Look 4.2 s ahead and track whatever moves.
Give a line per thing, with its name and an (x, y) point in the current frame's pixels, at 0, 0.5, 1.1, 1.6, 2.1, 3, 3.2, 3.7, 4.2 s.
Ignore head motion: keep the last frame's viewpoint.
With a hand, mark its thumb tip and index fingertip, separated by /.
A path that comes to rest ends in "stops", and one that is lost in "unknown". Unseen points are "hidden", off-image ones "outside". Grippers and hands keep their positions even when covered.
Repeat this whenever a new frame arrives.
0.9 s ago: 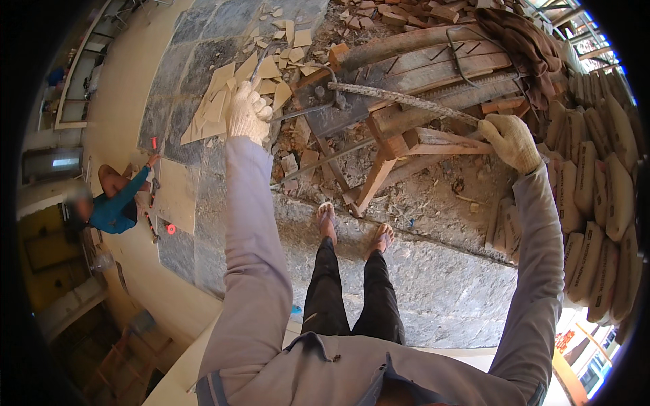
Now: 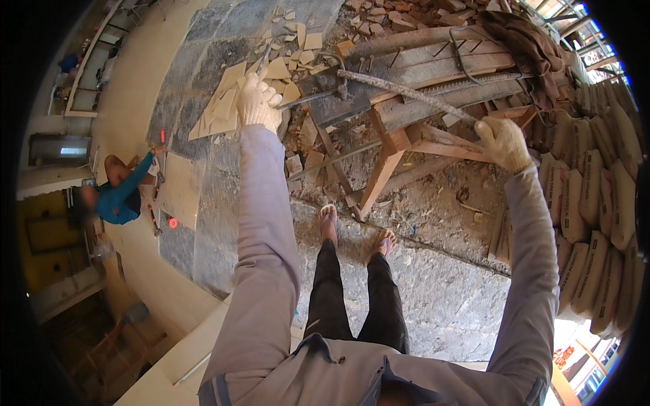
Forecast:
thick ribbed rebar bending lever: (432, 101) (428, 114) (423, 125) (416, 137) (410, 141) (554, 51) (512, 62) (438, 156) (390, 180)
thin bent steel rebar stirrup: (280, 107) (283, 98) (289, 96) (286, 99) (290, 106) (268, 194) (291, 191) (328, 136) (319, 150)
left hand: (251, 72)/(265, 68) (259, 62)/(273, 59) (264, 58)/(278, 57) (264, 59)/(275, 60) (266, 67)/(277, 69) (209, 113)/(245, 120) (288, 160)/(334, 160) (325, 123)/(346, 138) (317, 140)/(334, 164)
right hand: (478, 125)/(486, 135) (476, 148)/(481, 159) (467, 173)/(472, 187) (458, 190)/(460, 207) (447, 195)/(452, 210) (457, 194)/(434, 175) (425, 153)/(410, 159) (407, 145)/(401, 148) (398, 153)/(383, 161)

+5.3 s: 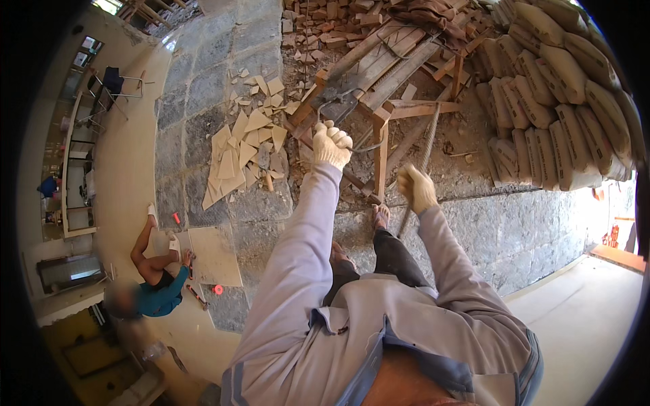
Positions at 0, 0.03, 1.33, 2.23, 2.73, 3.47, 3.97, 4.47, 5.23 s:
thick ribbed rebar bending lever: (425, 165) (431, 169) (377, 155) (468, 83) (433, 60) (412, 60) (407, 62) (400, 63) hidden
thin bent steel rebar stirrup: (333, 142) (332, 142) (245, 176) hidden hidden outside (291, 163) (296, 272) (357, 334)
thin bent steel rebar stirrup: (395, 53) (395, 53) (395, 53) (395, 53) (395, 53) outside (258, 192) (294, 270) (324, 322)
left hand: (318, 120)/(327, 124) (317, 120)/(326, 124) (222, 175)/(249, 181) (315, 23)/(319, 26) (377, 22)/(368, 25) outside (236, 126)/(248, 137) (292, 281)/(300, 284) (332, 338)/(343, 332)
right hand: (409, 161)/(405, 166) (416, 172)/(412, 177) (402, 190)/(407, 189) (469, 92)/(469, 98) (427, 63)/(423, 69) (404, 63)/(403, 73) (411, 55)/(416, 68) (398, 51)/(406, 53) (413, 41)/(413, 44)

